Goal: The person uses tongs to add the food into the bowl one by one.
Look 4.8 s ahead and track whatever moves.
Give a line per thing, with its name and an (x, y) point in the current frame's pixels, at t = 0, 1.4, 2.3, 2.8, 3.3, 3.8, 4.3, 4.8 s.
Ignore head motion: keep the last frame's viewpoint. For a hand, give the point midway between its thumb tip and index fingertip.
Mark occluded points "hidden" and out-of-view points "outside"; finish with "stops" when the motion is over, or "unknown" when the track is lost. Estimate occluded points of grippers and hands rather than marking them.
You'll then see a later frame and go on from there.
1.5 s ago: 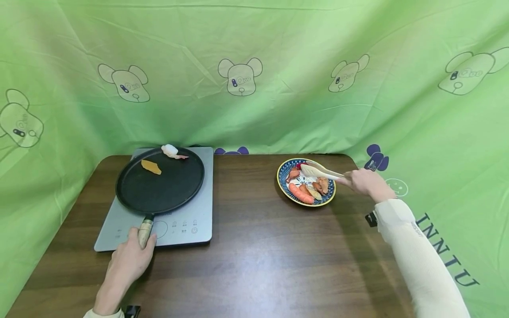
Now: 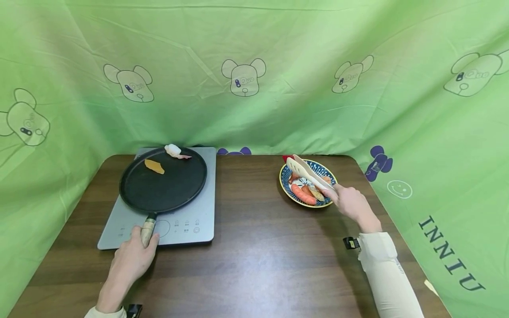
cream kitchen tongs: (313, 177) (252, 167) (228, 166) (211, 170) (199, 178) (188, 180) (184, 183) (180, 182)
dark red meat slice: (287, 159) (223, 152) (198, 152) (179, 159) (166, 169) (154, 174) (152, 177) (149, 178)
right hand: (335, 194) (277, 183) (255, 183) (240, 186) (230, 191) (221, 193) (215, 194) (210, 192)

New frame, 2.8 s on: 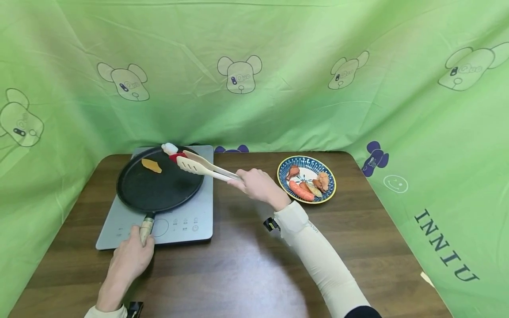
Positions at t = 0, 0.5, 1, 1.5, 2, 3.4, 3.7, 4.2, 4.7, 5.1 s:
cream kitchen tongs: (208, 169) (197, 176) (186, 179) (182, 182) (177, 181) (164, 177) (162, 177) stops
dark red meat slice: (177, 158) (163, 168) (151, 173) (149, 176) (146, 178) (135, 173) (133, 174) (133, 173) (131, 172) (139, 177)
right hand: (238, 184) (228, 189) (219, 191) (213, 192) (208, 191) (189, 189) (186, 189) (184, 189) stops

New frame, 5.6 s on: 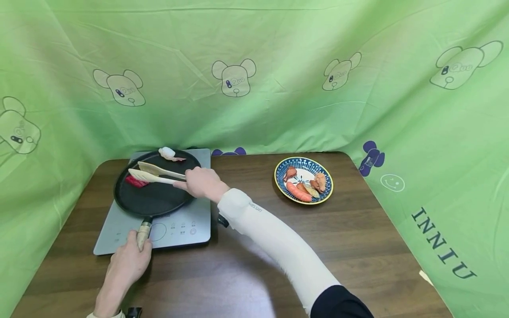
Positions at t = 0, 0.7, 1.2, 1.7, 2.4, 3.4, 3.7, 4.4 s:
cream kitchen tongs: (162, 176) (209, 164) (243, 168) (274, 171) (305, 184) (318, 194) stops
right hand: (186, 185) (237, 176) (269, 181) (301, 183) (331, 196) (339, 204) (338, 204) (342, 204)

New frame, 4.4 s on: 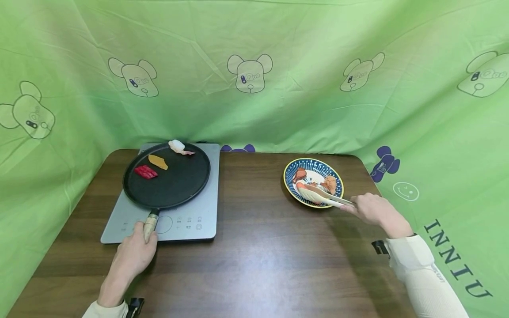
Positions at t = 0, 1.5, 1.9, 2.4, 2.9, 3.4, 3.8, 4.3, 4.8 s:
cream kitchen tongs: (328, 197) (327, 188) (328, 187) (329, 186) (326, 182) (322, 180) (318, 180) (296, 169) (265, 166)
orange sausage: (309, 191) (308, 179) (310, 176) (310, 173) (307, 167) (302, 165) (297, 164) (274, 154) (242, 154)
right hand: (353, 210) (354, 208) (354, 208) (354, 207) (351, 203) (347, 202) (342, 202) (322, 192) (294, 187)

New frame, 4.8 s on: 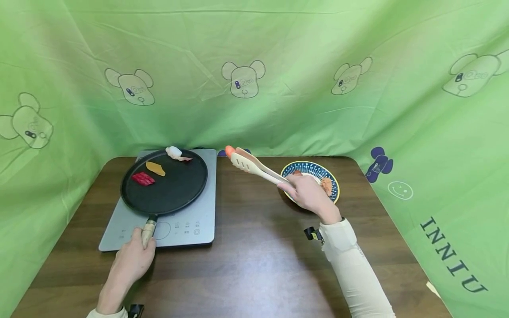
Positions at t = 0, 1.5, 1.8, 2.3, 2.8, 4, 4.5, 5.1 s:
cream kitchen tongs: (261, 169) (202, 176) (202, 176) (198, 175) (192, 172) (186, 167) (186, 166) (184, 161)
orange sausage: (238, 157) (177, 169) (178, 170) (176, 168) (172, 166) (172, 163) (173, 165) (173, 170)
right hand: (289, 188) (232, 189) (229, 188) (221, 187) (215, 183) (207, 178) (207, 178) (207, 173)

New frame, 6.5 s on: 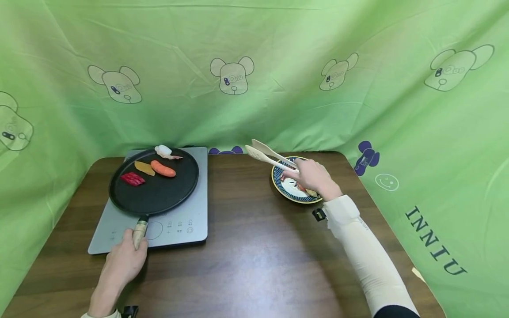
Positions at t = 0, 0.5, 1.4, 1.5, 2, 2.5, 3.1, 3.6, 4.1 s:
cream kitchen tongs: (274, 158) (314, 174) (334, 185) (333, 185) (327, 181) (326, 182) (325, 180) (325, 178) (324, 175)
breaded fried chicken piece: (317, 179) (317, 179) (317, 179) (317, 179) (314, 175) (314, 174) (311, 169) (311, 165) (308, 160)
right hand: (294, 175) (335, 187) (356, 203) (355, 202) (348, 197) stops

